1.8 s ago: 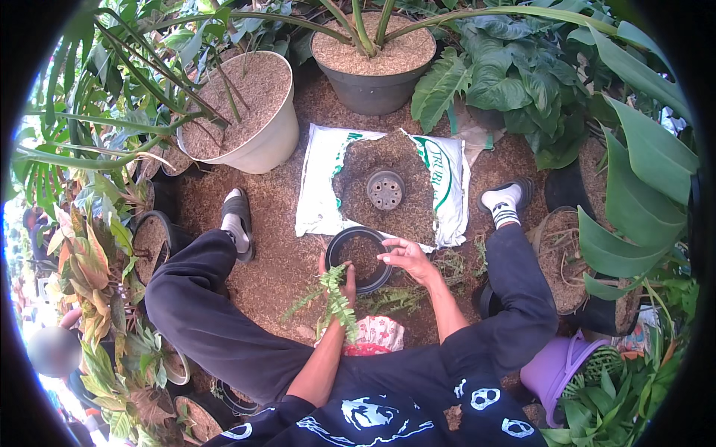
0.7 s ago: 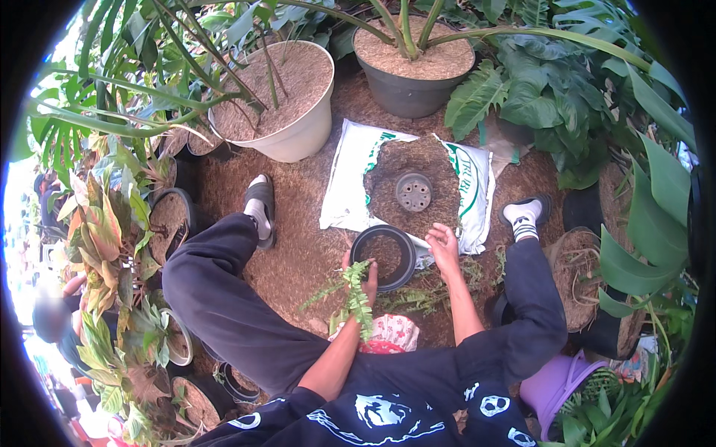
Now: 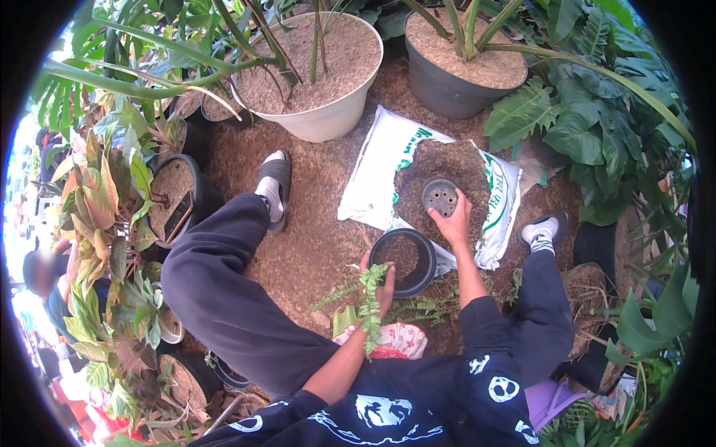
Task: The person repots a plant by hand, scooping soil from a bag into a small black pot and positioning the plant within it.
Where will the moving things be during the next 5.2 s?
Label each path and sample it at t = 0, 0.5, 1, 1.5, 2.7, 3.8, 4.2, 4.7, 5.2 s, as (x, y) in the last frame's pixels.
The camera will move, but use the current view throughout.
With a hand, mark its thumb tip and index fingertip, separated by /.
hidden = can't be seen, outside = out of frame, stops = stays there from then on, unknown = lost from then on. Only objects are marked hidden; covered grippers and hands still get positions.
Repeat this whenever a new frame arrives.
small gray plastic pot: (440, 198) (437, 200) (437, 211) (433, 206) (458, 272) (433, 283) (436, 276) (435, 276) (440, 271)
small green fern plant: (368, 291) (368, 290) (368, 289) (369, 291) (373, 284) (357, 283) (358, 283) (353, 283) (357, 289)
left hand: (392, 268)/(369, 252) (394, 268)/(374, 252) (393, 270)/(372, 253) (393, 271)/(372, 255) (397, 267)/(376, 252) (392, 266)/(381, 260) (393, 267)/(379, 261) (388, 269)/(374, 264) (389, 268)/(378, 261)
right hand: (431, 211)/(459, 189) (428, 208)/(458, 191) (430, 231)/(461, 194) (424, 222)/(458, 193) (448, 295)/(487, 249) (435, 307)/(447, 258) (432, 301)/(448, 255) stops

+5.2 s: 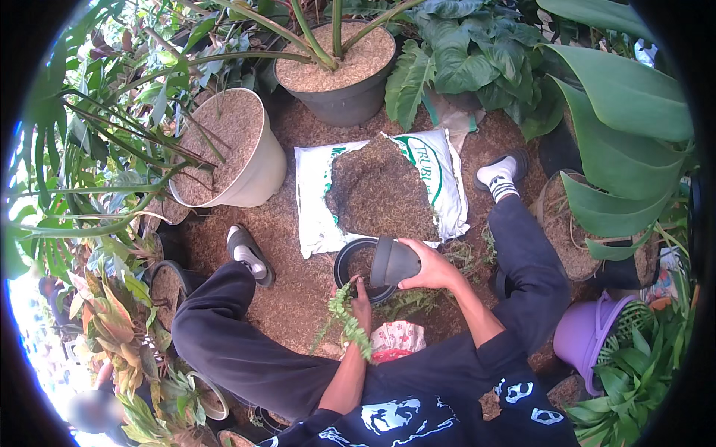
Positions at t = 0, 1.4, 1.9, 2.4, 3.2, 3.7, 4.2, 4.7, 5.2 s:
small gray plastic pot: (394, 263) (401, 208) (401, 201) (395, 202) (391, 199) (387, 199) (396, 202) (408, 261) (393, 276)
small green fern plant: (341, 310) (364, 312) (360, 315) (348, 317) (335, 319) (329, 322) (337, 307) (332, 284) (316, 285)
left hand: (361, 280)/(350, 278) (366, 280)/(362, 278) (372, 280)/(371, 280) (366, 282)/(365, 280) (364, 285)/(363, 284) (362, 285)/(362, 285) (366, 278)/(364, 276) (368, 268)/(356, 257) (351, 271)/(345, 266)
right hand: (405, 287)/(403, 240) (391, 224)/(420, 195) (391, 218)/(415, 188) (382, 213)/(412, 186) (376, 208)/(407, 185) (372, 207)/(404, 185) (380, 215)/(416, 188) (390, 283)/(431, 235) (381, 297)/(417, 251)

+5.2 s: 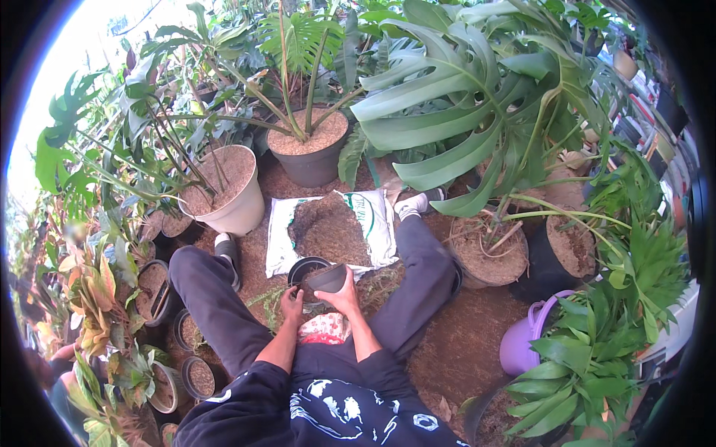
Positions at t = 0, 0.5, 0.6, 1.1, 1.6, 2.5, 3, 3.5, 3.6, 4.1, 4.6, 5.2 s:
small gray plastic pot: (327, 279) (327, 278) (328, 277) (323, 287) (324, 292) (327, 284) (326, 285) (326, 286) (327, 284) (327, 284) (331, 284) (361, 242)
small green fern plant: (272, 299) (258, 304) (256, 303) (257, 268) (280, 263) (298, 278) (282, 270) (284, 270) stops
left hand: (301, 290)/(296, 288) (282, 281)/(287, 290) (273, 279)/(276, 286) (289, 267)/(282, 268) (310, 279)/(308, 276) stops
right hand: (316, 293)/(346, 264) (317, 292)/(348, 265) (311, 293)/(342, 265) (319, 304)/(345, 270) (320, 308)/(337, 274) (324, 297)/(339, 270) (322, 297)/(336, 271) (322, 299)/(335, 271) (322, 297)/(335, 270) (323, 297)/(336, 270) (326, 297)/(338, 270) (352, 251)/(375, 221)

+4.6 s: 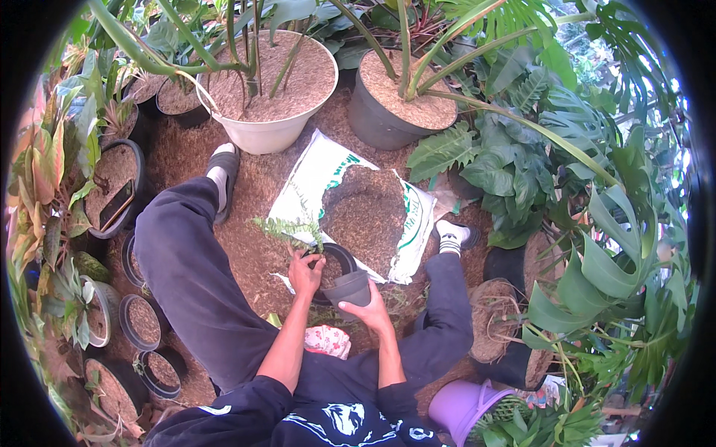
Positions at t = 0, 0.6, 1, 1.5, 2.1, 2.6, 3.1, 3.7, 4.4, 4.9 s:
small gray plastic pot: (349, 291) (390, 251) (368, 188) (373, 172) (357, 207) (361, 187) (361, 217) (356, 216) (421, 286) (434, 305)
small green fern plant: (296, 229) (300, 232) (300, 224) (299, 223) (301, 222) (305, 222) (300, 221) (297, 225) (290, 225) (280, 234)
right hand: (341, 307)/(362, 275) (386, 261)/(424, 243) (372, 212)/(407, 185) (371, 191)/(414, 175) (360, 224)/(398, 201) (353, 210)/(393, 189) (364, 243)/(396, 210) (352, 241)/(384, 214) (361, 295)/(398, 257) (350, 307)/(370, 257)

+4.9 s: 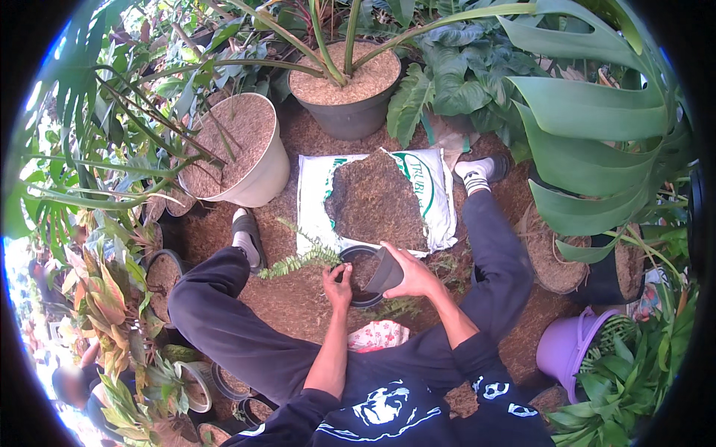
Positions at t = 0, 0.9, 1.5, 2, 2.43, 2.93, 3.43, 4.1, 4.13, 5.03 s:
small gray plastic pot: (385, 272) (384, 272) (382, 275) (385, 268) (385, 219) stops
small green fern plant: (309, 259) (305, 257) (305, 255) (307, 276) (307, 271) (308, 275) (307, 276) (306, 278) (306, 278) (316, 271)
right hand: (389, 295)/(386, 241) (386, 295)/(386, 240) (384, 292)/(385, 251) (392, 268)/(390, 244) (395, 250)/(402, 233) (392, 277)/(385, 266) (390, 253)/(390, 229) (405, 258)/(419, 243) (405, 257)/(418, 243) (415, 247)/(418, 238)

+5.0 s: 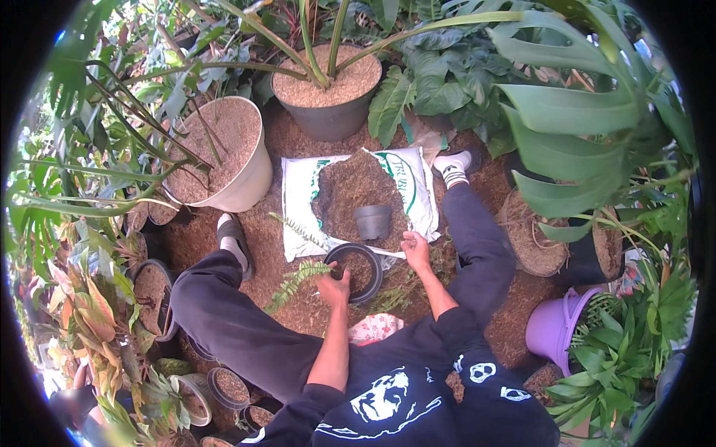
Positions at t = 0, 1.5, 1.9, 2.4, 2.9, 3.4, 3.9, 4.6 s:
small gray plastic pot: (374, 221) (374, 221) (374, 221) (365, 221) (378, 198) (365, 193) (359, 202) (368, 198)
small green fern plant: (307, 270) (317, 249) (327, 252) (327, 261) (320, 264) (316, 271) (315, 275) (312, 255)
left hand: (347, 272)/(334, 263) (350, 257)/(344, 258) (351, 257)/(344, 261) (357, 273)/(346, 268) (347, 275)/(346, 271) (345, 277)/(346, 274) (342, 282)/(344, 279) (344, 265)/(345, 265)
right hand: (402, 242)/(404, 233) (410, 265)/(412, 257) (404, 244)/(412, 239) (372, 205)/(387, 224) (367, 206)/(397, 206) (352, 213)/(377, 192) (345, 213)/(374, 205) (368, 207)/(390, 208)

